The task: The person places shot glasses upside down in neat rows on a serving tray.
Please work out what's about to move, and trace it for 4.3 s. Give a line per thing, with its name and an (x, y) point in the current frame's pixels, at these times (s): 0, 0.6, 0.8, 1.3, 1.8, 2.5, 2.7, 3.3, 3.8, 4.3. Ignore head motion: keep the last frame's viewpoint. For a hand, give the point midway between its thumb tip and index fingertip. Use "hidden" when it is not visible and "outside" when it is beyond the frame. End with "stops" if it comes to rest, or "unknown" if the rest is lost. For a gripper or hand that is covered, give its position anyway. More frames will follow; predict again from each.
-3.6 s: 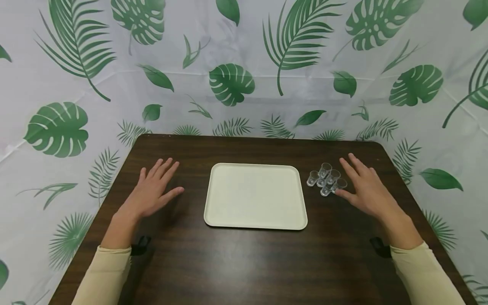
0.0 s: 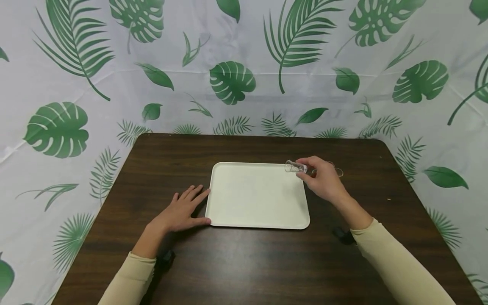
clear shot glass: (295, 167) (267, 172) (258, 175) (237, 174) (223, 174) stops
right hand: (299, 169) (268, 171) (260, 171) (237, 169) (223, 170) (221, 173) (222, 172) (243, 167) (279, 169) (335, 177)

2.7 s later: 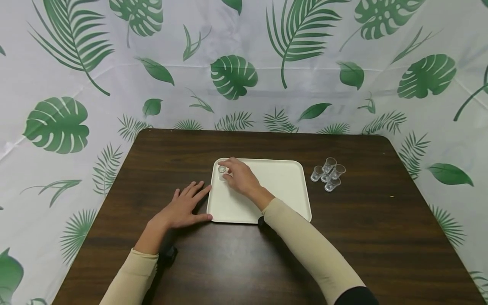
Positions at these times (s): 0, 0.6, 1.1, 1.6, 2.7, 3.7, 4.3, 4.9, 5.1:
clear shot glass: (332, 184) (332, 184) (332, 184) (332, 184) (332, 183) (334, 181) (318, 169) (286, 171) (276, 173)
right hand: (223, 169) (244, 164) (281, 166) (338, 174) (332, 184) (335, 182) (321, 171) (289, 173) (279, 174)

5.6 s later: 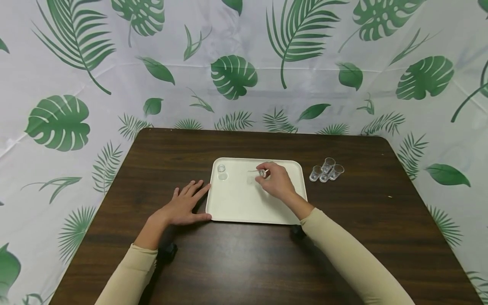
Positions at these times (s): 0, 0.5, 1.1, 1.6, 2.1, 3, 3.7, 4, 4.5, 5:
clear shot glass: (256, 175) (244, 174) (235, 172) stops
right hand: (259, 173) (246, 170) (236, 168) (233, 169) (236, 168) (256, 171) (307, 170) (335, 173) (344, 174) (338, 172)

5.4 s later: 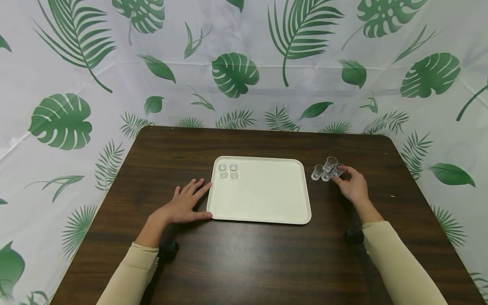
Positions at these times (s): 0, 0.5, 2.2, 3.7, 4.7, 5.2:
clear shot glass: (339, 171) (339, 171) (345, 157) (265, 171) (246, 172) (245, 171)
right hand: (338, 172) (339, 173) (347, 159) (268, 169) (249, 170) (246, 168)

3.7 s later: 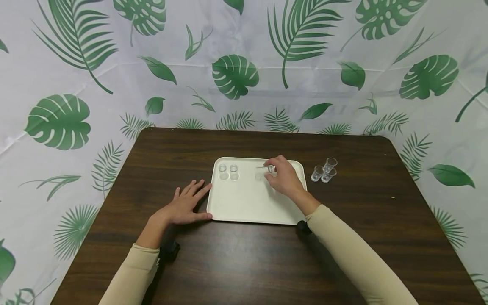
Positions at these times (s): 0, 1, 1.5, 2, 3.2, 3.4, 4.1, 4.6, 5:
clear shot glass: (265, 172) (246, 173) stops
right hand: (267, 169) (249, 171) (246, 169) (251, 167) (346, 161) (346, 169) (330, 176) stops

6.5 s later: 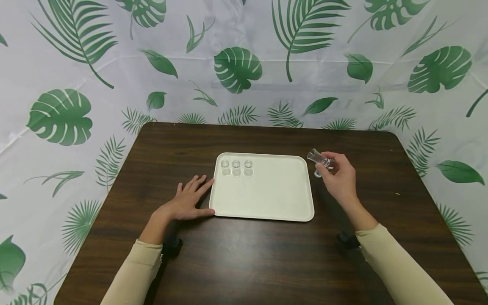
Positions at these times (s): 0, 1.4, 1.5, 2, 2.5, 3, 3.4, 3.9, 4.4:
clear shot glass: (318, 158) (267, 169) (266, 168) (263, 169) stops
right hand: (321, 160) (270, 166) (268, 165) (263, 165) (260, 164) (262, 163) (276, 155) (329, 148) (354, 160)

